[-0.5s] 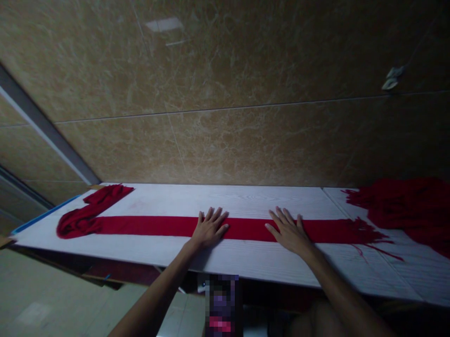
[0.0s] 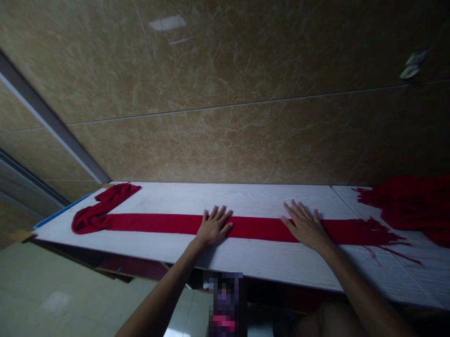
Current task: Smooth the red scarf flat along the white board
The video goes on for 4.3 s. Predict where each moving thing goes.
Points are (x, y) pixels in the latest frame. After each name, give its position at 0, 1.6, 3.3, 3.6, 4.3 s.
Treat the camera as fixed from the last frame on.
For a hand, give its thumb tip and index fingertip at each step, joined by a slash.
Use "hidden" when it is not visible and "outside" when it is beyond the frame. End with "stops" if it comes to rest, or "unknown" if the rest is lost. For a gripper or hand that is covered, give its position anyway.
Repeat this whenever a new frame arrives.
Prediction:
right hand: (282, 219)/(282, 206) (340, 205)/(348, 220) (303, 211)/(320, 227) (294, 201)/(311, 216) (330, 205)/(334, 212)

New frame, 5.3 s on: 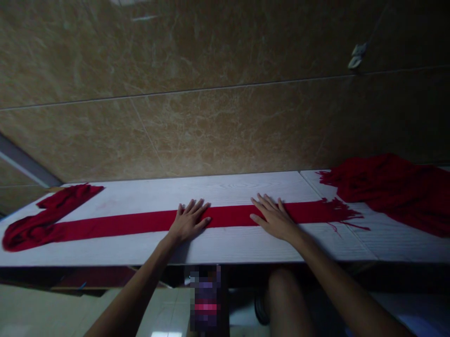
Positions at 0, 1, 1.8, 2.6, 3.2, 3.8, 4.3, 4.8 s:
left hand: (208, 218)/(208, 204) (209, 218)/(209, 204) (232, 201)/(230, 206) (241, 189)/(243, 187) stops
right hand: (251, 215)/(251, 200) (239, 223)/(239, 206) (249, 209)/(245, 211) (239, 186)/(246, 195) (240, 188)/(240, 186) stops

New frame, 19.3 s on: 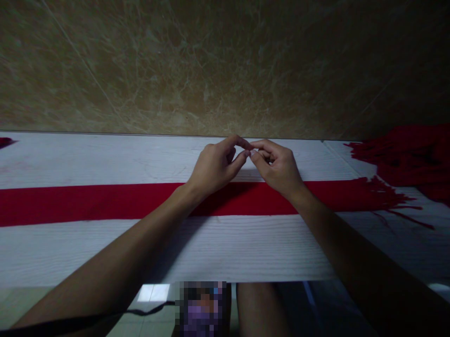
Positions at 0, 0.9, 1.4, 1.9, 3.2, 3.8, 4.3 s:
black smartphone: (201, 313) (201, 313) (201, 313) (201, 313) (201, 313) (201, 313) (166, 326)
left hand: (246, 154)/(248, 152) (224, 117)/(232, 108) (201, 160)/(198, 147) (141, 179)/(140, 165) (144, 182)/(141, 167) (135, 183)/(141, 169) outside/(175, 277)
right hand: (248, 153)/(244, 152) (263, 127)/(245, 125) (332, 158)/(307, 145) (373, 170)/(354, 161) (328, 192)/(316, 180) (327, 189)/(317, 175) (329, 188)/(324, 171)

